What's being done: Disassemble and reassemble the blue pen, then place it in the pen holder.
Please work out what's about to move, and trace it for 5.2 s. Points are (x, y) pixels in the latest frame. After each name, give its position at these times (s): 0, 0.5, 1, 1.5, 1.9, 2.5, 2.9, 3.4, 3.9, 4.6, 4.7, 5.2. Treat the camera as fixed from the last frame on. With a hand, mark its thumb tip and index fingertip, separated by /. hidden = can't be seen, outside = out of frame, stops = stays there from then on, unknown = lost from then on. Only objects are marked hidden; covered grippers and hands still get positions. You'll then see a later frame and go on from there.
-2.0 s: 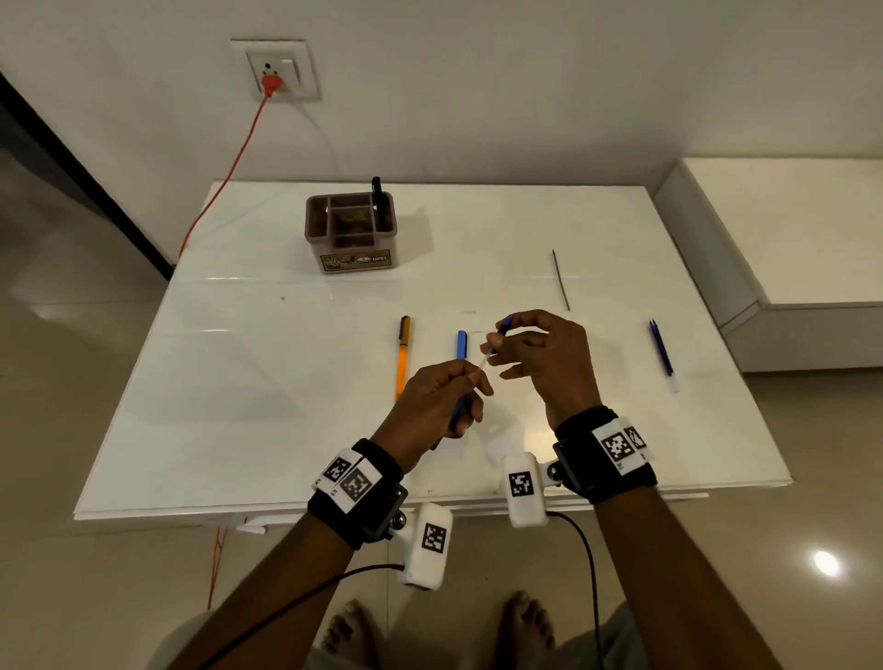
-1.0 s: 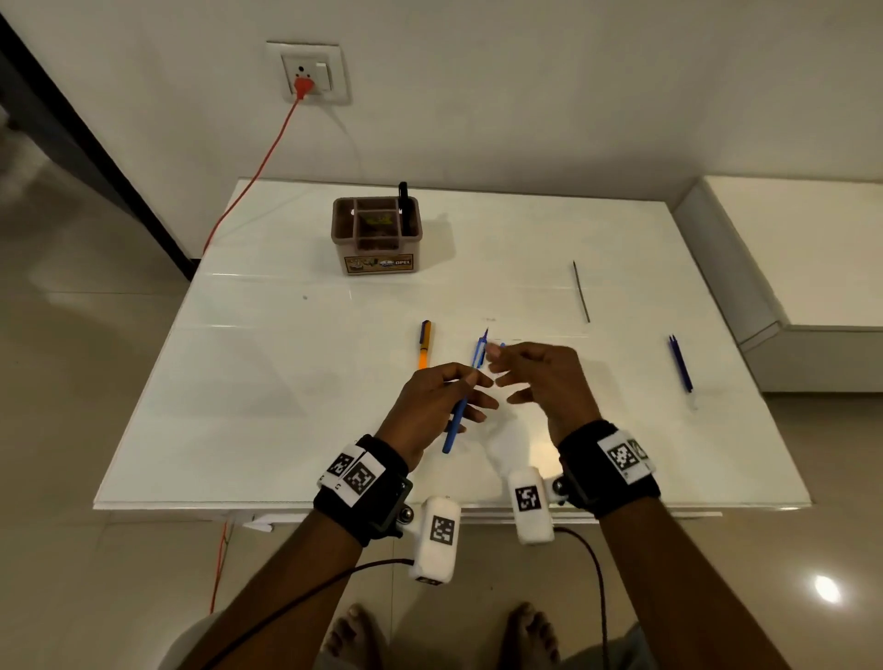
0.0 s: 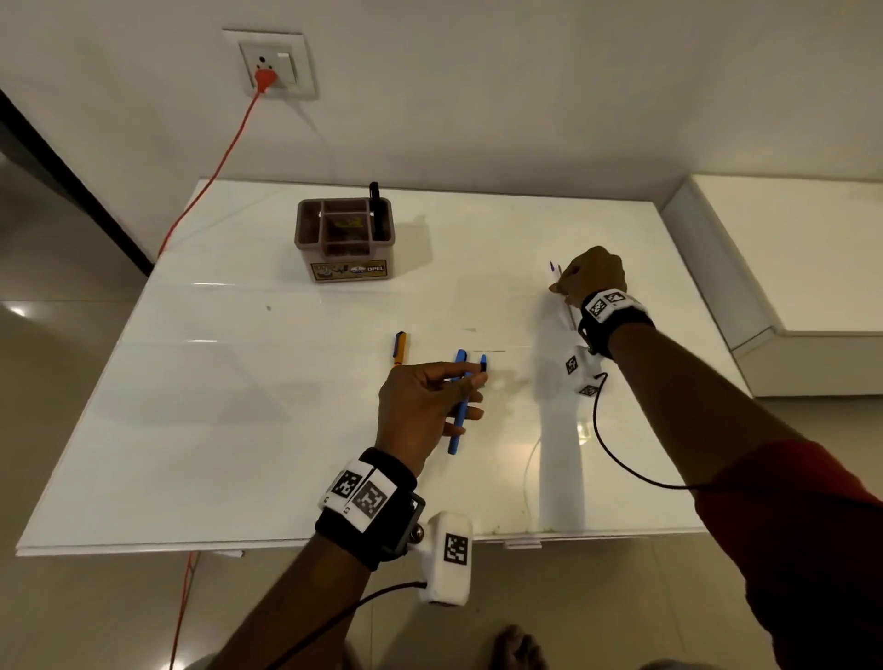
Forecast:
blue pen barrel: (459, 417) (473, 415) (519, 432) (528, 429) (533, 421) (491, 406) (491, 404) (489, 404) (485, 406) (442, 393) (437, 392) (446, 401)
black and blue pen tip section: (483, 363) (483, 363) (483, 363) (483, 363) (483, 363) (483, 363) (483, 363) (483, 363) (483, 363) (475, 363) (479, 366) (497, 324)
dark blue ink refill: (675, 377) (675, 377) (675, 377) (684, 379) (658, 358) (560, 341) (567, 336) (537, 350) (514, 371) (449, 338) (446, 337) (465, 353)
left hand: (479, 373)/(478, 368) (485, 394)/(482, 371) (531, 405)/(531, 379) (539, 417)/(535, 401) (545, 405)/(543, 393) (503, 394)/(503, 381) (504, 394)/(500, 383) (504, 393)/(499, 381) (497, 395)/(498, 384) (454, 381)/(448, 375) (449, 382)/(442, 376) (457, 391)/(457, 388)
right hand: (546, 292)/(565, 285) (573, 290)/(586, 299) (669, 376)/(687, 390) (661, 378)/(682, 387) (643, 354)/(643, 357) (550, 339)/(554, 339) (558, 335)/(559, 333) (520, 361)/(527, 358) (524, 342)/(517, 349) (471, 369)/(472, 355) (471, 370)/(475, 363) (506, 317)/(503, 309)

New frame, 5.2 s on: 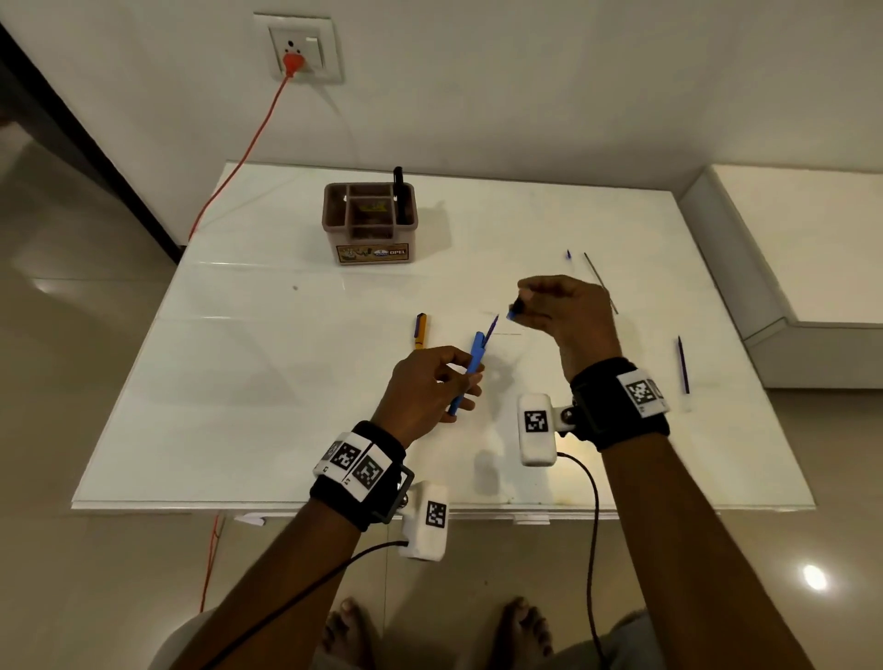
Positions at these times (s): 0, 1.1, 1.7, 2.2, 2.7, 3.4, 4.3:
black and blue pen tip section: (516, 307) (508, 303) (484, 331) (486, 330) (485, 322) (478, 317) (475, 318)
right hand: (525, 300)/(522, 293) (519, 290)/(516, 284) (484, 316)/(490, 311) (472, 321)/(491, 320) (464, 323)/(486, 319) (478, 315)/(472, 311) (477, 319)/(472, 314)

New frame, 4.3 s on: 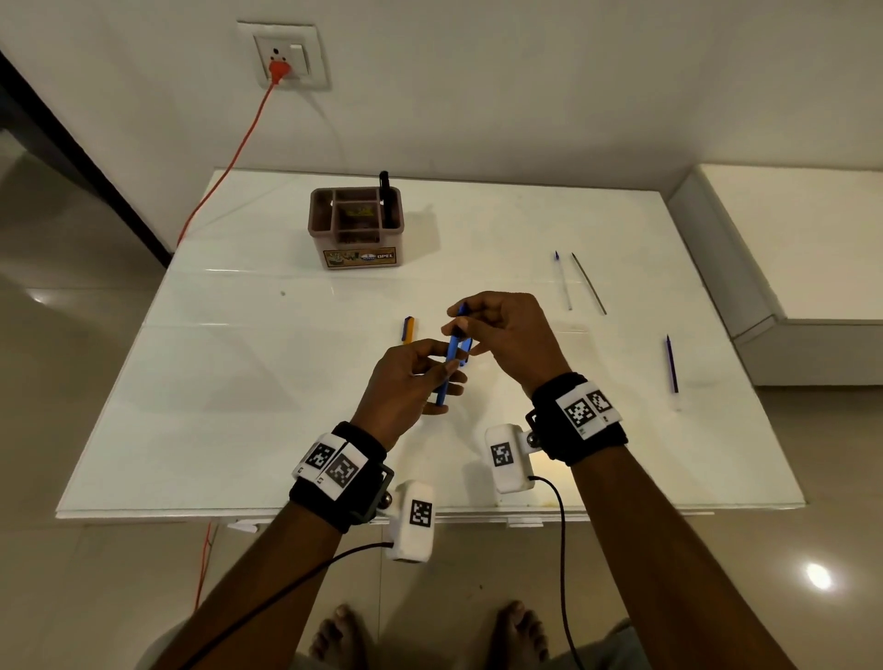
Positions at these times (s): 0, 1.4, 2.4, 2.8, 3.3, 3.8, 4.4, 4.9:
blue pen barrel: (447, 370) (456, 373) (418, 371) (435, 400) (442, 401) (445, 401) (443, 403) (435, 279)
blue pen cap: (465, 347) hidden (465, 359) (525, 341) (479, 335) (464, 346) (453, 347) (458, 229)
black and blue pen tip section: (459, 321) (465, 322) (428, 318) (459, 350) (465, 361) hidden hidden hidden
left hand: (455, 358)/(464, 354) (456, 364)/(472, 360) (423, 355)/(431, 351) (441, 385)/(454, 383) (449, 387)/(461, 383) (448, 385)/(461, 392) (453, 386)/(453, 391) (416, 365)/(402, 381)
right hand: (461, 322)/(457, 317) (474, 308)/(457, 309) (458, 341)/(472, 331) (536, 341)/(534, 334) (488, 331)/(492, 323) (466, 346)/(474, 330) (439, 367)/(456, 338) (455, 249)/(466, 223)

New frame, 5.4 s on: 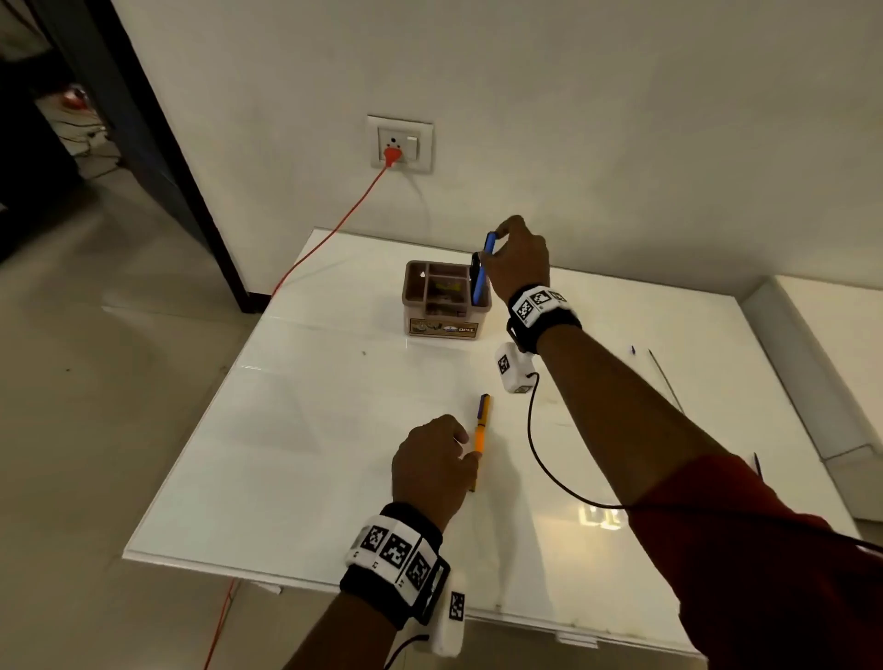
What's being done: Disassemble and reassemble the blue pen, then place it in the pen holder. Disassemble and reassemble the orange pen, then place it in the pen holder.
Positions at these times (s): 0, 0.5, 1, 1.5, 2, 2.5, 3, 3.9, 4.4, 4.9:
blue pen cap: (488, 246) (486, 267) stops
orange pen barrel: (477, 450) (481, 444) (542, 466) (563, 538) (555, 533) (548, 550) (522, 510) (549, 518) (553, 528) (553, 519)
orange pen cap: (484, 409) (487, 410) (551, 415) (537, 458) (557, 457) (603, 380) (542, 421) (561, 428) stops
black and blue pen tip section: hidden hidden hidden hidden hidden (553, 483) (524, 447) (554, 454) (563, 466) (561, 457)
left hand: (476, 448)/(465, 439) (488, 461)/(468, 441) (536, 490)/(529, 477) (530, 453)/(538, 445) (563, 517)/(561, 518) (561, 541)/(556, 549) (534, 497)/(530, 508) (556, 506)/(553, 516) (560, 511)/(561, 523) (561, 502)/(562, 515)
right hand: (484, 253)/(499, 237) (501, 302)/(515, 291) (543, 443)/(556, 454) (548, 491)/(531, 499) (551, 475)/(550, 483) (595, 395)/(594, 400) (526, 423)/(558, 438) (540, 453)/(546, 455) (553, 445)/(553, 449) (549, 444)/(567, 447)

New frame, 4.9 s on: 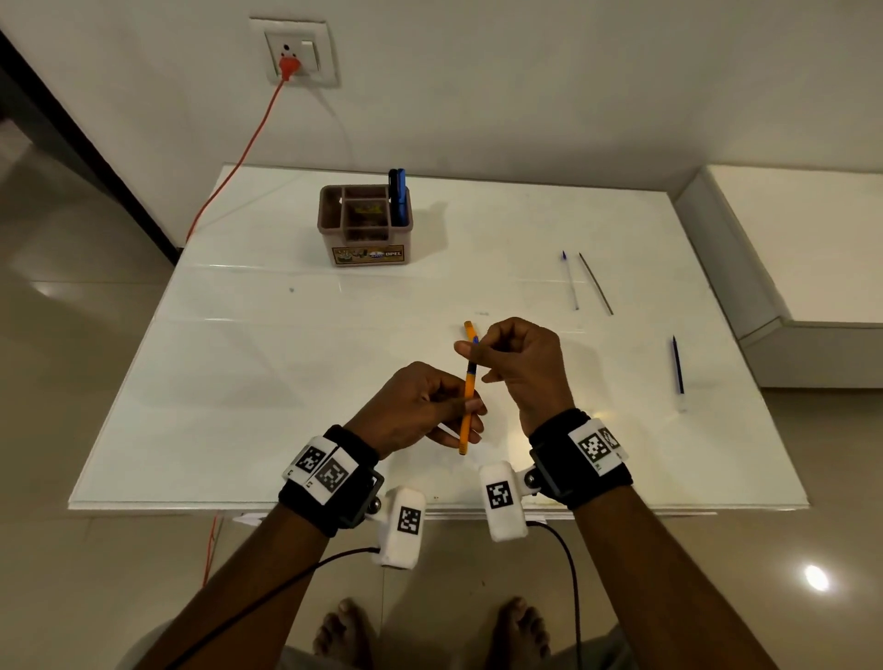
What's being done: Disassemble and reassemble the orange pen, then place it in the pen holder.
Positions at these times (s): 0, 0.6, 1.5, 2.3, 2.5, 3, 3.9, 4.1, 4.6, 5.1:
orange pen barrel: (466, 413) (464, 415) (462, 410) (462, 410) (462, 411) (463, 420) (446, 419) (453, 424) (480, 410) (500, 407)
black and blue pen tip section: (473, 358) (472, 357) (469, 352) (469, 352) (473, 349) (491, 329) (499, 337) stops
clear empty pen refill: hidden hidden hidden hidden hidden (480, 363) (452, 362) (462, 367) (500, 357) (593, 277)
left hand: (476, 399)/(480, 411) (474, 400)/(478, 414) (470, 394)/(476, 407) (471, 393)/(475, 407) (471, 397)/(474, 409) (476, 395)/(487, 382) (456, 387)/(464, 388) (465, 391)/(473, 391) (492, 396)/(493, 392) (509, 398)/(510, 394)
right hand: (461, 347)/(480, 348) (461, 347)/(475, 347) (464, 341)/(468, 346) (461, 338)/(468, 347) (476, 333)/(466, 339) (491, 316)/(487, 323) (490, 321)/(510, 332) (481, 349)/(489, 361) (497, 363)/(497, 367) (583, 267)/(591, 273)

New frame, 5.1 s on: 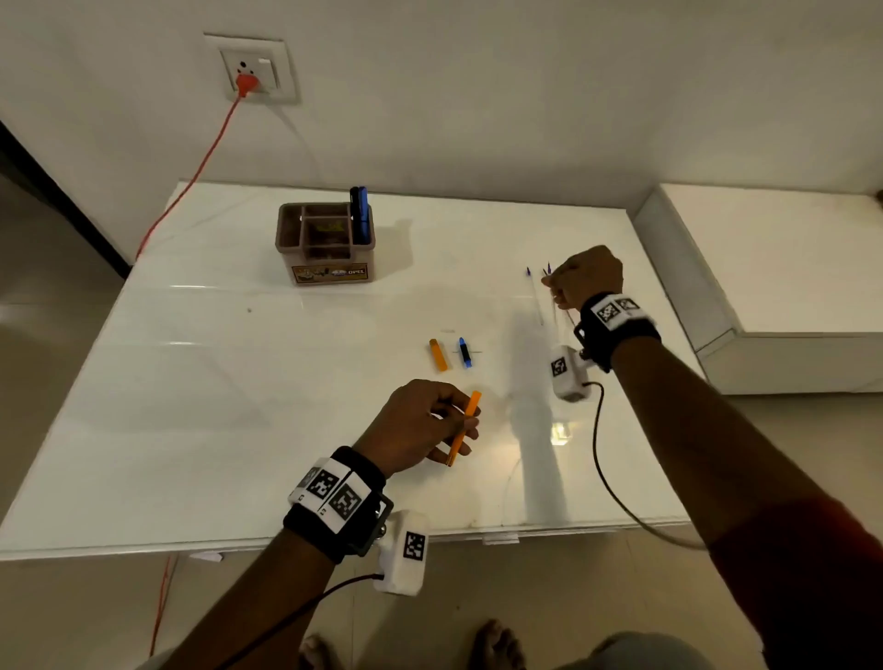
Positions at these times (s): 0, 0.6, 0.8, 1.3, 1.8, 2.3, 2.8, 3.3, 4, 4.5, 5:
orange pen barrel: (464, 427) (458, 424) (465, 430) (468, 441) (463, 432) (448, 421) (449, 414) (437, 414) (420, 398) (435, 425) (436, 428)
black and blue pen tip section: (464, 352) (464, 352) (464, 352) (464, 352) (464, 352) (464, 352) (464, 352) (464, 352) (471, 365) (499, 346) (485, 355)
dark blue ink refill: hidden hidden hidden (634, 381) (592, 389) (521, 356) (482, 368) (457, 373) (437, 347) (461, 380) (466, 383)
left hand: (473, 418)/(475, 414) (468, 412)/(468, 409) (477, 418)/(477, 414) (481, 432)/(481, 428) (476, 423)/(476, 417) (461, 415)/(470, 409) (457, 406)/(466, 401) (447, 401)/(455, 396) (426, 388)/(435, 385) (446, 414)/(453, 412) (448, 415)/(453, 413)
right hand: (546, 282)/(554, 288) (558, 292)/(575, 291) (607, 324)/(626, 333) (634, 368)/(651, 364) (591, 375)/(595, 383) (530, 352)/(526, 355) (471, 380)/(477, 380) (466, 366)/(461, 370) (469, 346)/(484, 338) (505, 345)/(508, 337) (492, 346)/(497, 343)

